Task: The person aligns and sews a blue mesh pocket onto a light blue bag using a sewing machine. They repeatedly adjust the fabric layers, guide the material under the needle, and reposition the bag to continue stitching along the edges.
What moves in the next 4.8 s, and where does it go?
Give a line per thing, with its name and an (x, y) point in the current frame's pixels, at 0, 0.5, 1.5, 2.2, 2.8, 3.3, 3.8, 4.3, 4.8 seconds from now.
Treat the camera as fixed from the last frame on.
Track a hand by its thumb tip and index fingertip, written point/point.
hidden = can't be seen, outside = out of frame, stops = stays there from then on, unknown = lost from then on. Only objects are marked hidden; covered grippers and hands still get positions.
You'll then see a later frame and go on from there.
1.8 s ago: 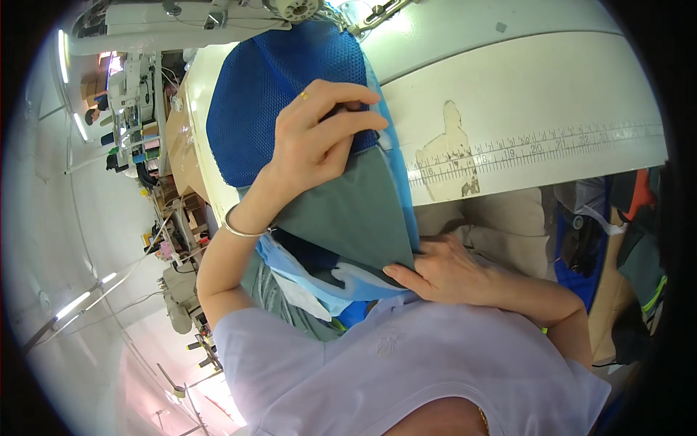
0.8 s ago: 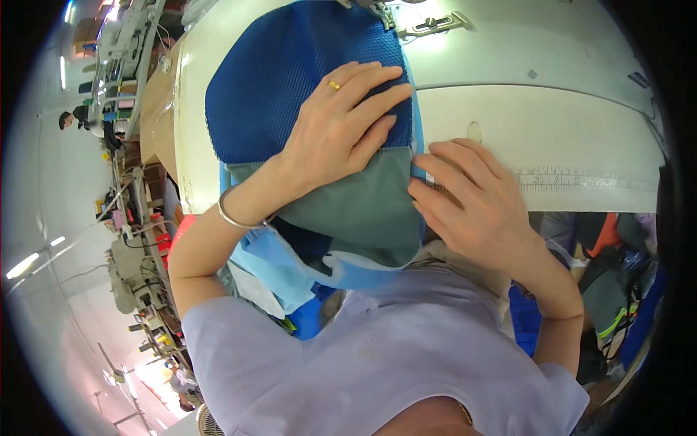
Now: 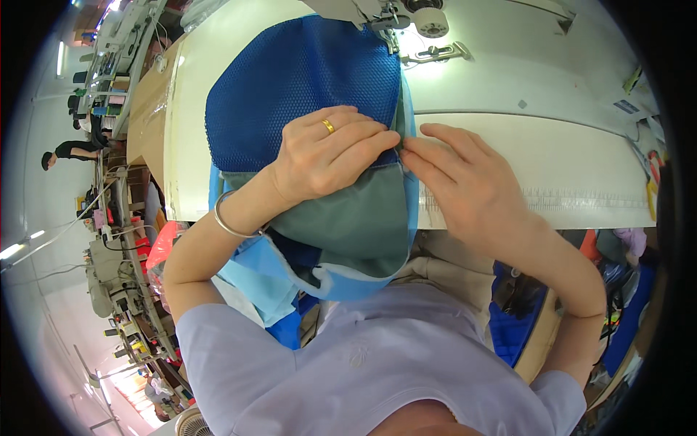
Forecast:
light blue bag with blue mesh and green panel: (318, 174) (317, 166) (315, 166) (316, 165) (315, 167) (320, 171) (315, 149) (311, 148) (314, 154)
left hand: (376, 140)/(389, 131) (376, 133)/(388, 128) (379, 120)/(394, 110) (380, 124)/(395, 112) (378, 128)/(401, 117) (376, 134)/(399, 124) (371, 88)/(397, 81) (359, 85)/(391, 77) (375, 116)/(400, 108)
right hand: (433, 182)/(412, 152) (421, 161)/(420, 153) (429, 201)/(425, 188) (435, 151)/(419, 133) (436, 179)/(426, 163) (429, 198)/(423, 173) (421, 162)/(413, 138) (407, 226)/(414, 214) (399, 233)/(407, 226)

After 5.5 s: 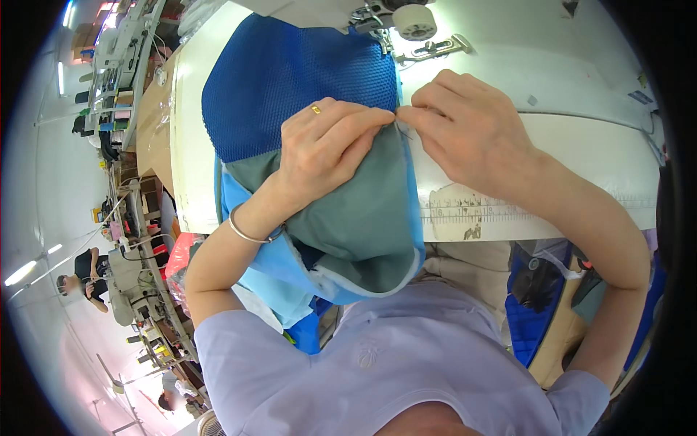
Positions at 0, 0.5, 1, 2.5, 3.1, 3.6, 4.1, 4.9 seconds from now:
light blue bag with blue mesh and green panel: (316, 163) (311, 167) (318, 166) (324, 176) (310, 199) (305, 161) (312, 180) (318, 171)
left hand: (372, 123)/(383, 115) (366, 131)/(388, 117) (372, 137)/(399, 118) (328, 273)/(341, 263) (334, 112)/(336, 68) (361, 57)/(355, 21) (364, 106)/(383, 80) (371, 94)/(394, 67)
right hand: (425, 130)/(415, 120) (434, 129)/(427, 118) (439, 124)/(422, 106) (419, 263)/(432, 257) (340, 303)/(332, 262) (359, 270)/(360, 267) (360, 279)/(367, 297) (368, 294)/(365, 285)

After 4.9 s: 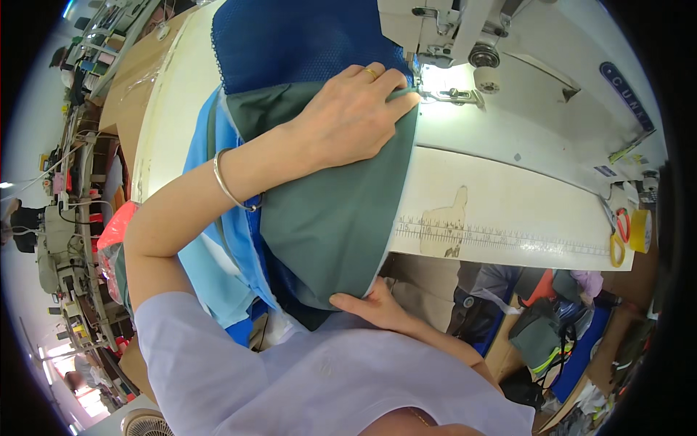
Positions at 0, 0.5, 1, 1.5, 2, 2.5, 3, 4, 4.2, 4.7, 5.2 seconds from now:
light blue bag with blue mesh and green panel: (310, 169) (303, 166) (303, 176) (302, 173) (302, 183) (299, 165) (304, 171) (217, 271) (238, 250) (293, 212) (281, 186)
left hand: (381, 114)/(411, 98) (385, 112)/(410, 95) (388, 131)/(411, 104) (377, 190)/(402, 156) (359, 194)/(395, 174) (362, 191)/(405, 183) (386, 131)/(417, 129) (106, 237)/(144, 218) (196, 253)/(249, 244) (337, 75)/(322, 36) (331, 134)/(350, 100)
right hand: (329, 303)/(325, 294) (327, 304)/(322, 290) (326, 313)/(320, 292) (336, 290)/(335, 276) (333, 301)/(327, 295) (339, 302)/(332, 300) (364, 254)/(350, 249) (318, 357)/(306, 339) (316, 361)/(300, 353) (328, 371)/(323, 361) (320, 350)/(308, 338)

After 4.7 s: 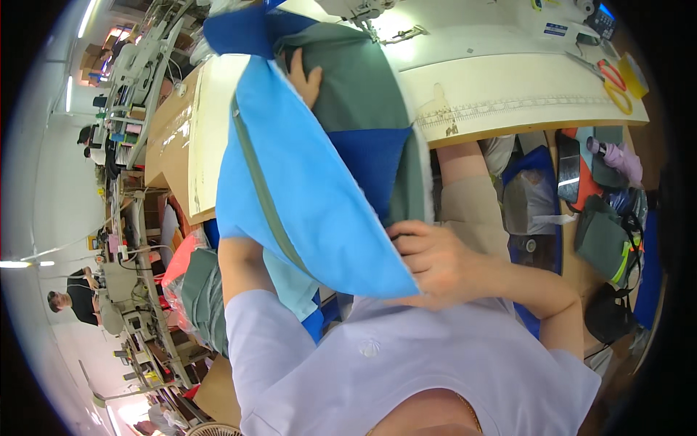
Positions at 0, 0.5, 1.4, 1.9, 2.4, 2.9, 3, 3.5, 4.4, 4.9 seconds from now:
light blue bag with blue mesh and green panel: (321, 158) (309, 148) (311, 148) (313, 150) (315, 153) (319, 162) (321, 164) (320, 152) (315, 149) (300, 152)
left hand: (326, 67)/(305, 45) (335, 104)/(338, 76) (378, 77)/(388, 79) (377, 135)/(389, 133) (371, 115)/(385, 91) (365, 123)/(381, 102) (367, 125)/(385, 106) (368, 102)/(387, 92) (344, 166)/(340, 129) (213, 189)/(205, 176)
right hand: (387, 294)/(379, 280) (385, 300)/(371, 290) (386, 324)/(382, 311) (384, 318)/(374, 311) (394, 305)/(379, 302) (408, 306)/(392, 303) (410, 305)/(394, 303) (413, 285)/(400, 283) (389, 261)/(367, 248) (409, 198)/(407, 178)

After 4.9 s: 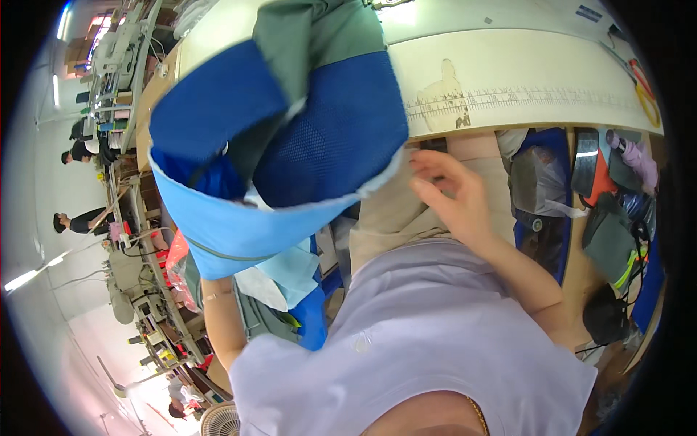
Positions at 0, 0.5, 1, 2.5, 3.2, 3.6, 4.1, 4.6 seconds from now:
light blue bag with blue mesh and green panel: (289, 131) (293, 132) (294, 119) (303, 118) (305, 103) (293, 97) (298, 116) (299, 108)
left hand: (198, 183)/(189, 168) (221, 226)/(226, 206) (315, 141)/(330, 101) (374, 196)/(371, 188) (361, 198)/(362, 186) (369, 124)/(390, 113) (355, 89)/(381, 64) (364, 79)/(383, 57)
right hand: (409, 190)/(408, 163) (378, 199)/(369, 183) (385, 209)/(379, 198) (388, 239)/(393, 231) (404, 131)/(395, 110) (403, 132)/(399, 114) (417, 150)/(414, 123) (423, 116)/(416, 103)

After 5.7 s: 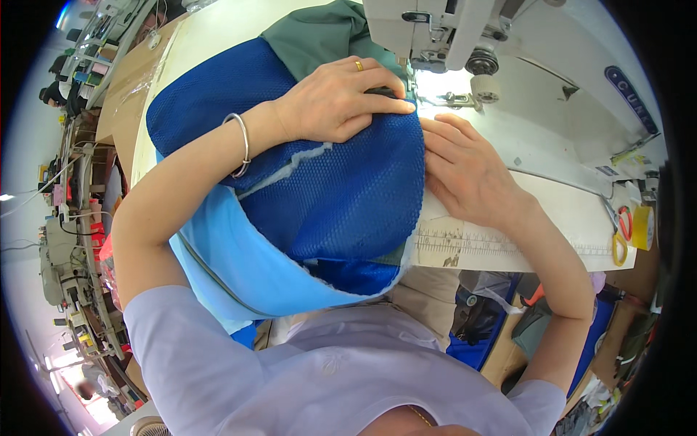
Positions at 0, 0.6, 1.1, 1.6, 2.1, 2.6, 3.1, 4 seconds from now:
light blue bag with blue mesh and green panel: (289, 163) (288, 169) (272, 208) (281, 201) (293, 182) (287, 194) (299, 166) (299, 178)
left hand: (364, 110)/(406, 107) (334, 212)/(355, 174) (301, 294)/(319, 286) (357, 243)/(402, 228) (335, 217)/(366, 189) (341, 232)/(377, 207) (310, 275)/(334, 241) (333, 217)/(355, 193)
right hand: (422, 172)/(412, 150) (420, 154)/(410, 130) (405, 253)/(395, 241) (372, 288)/(368, 274) (370, 307)/(364, 290) (363, 318)/(358, 307) (339, 320)/(334, 306) (369, 309)/(363, 300)

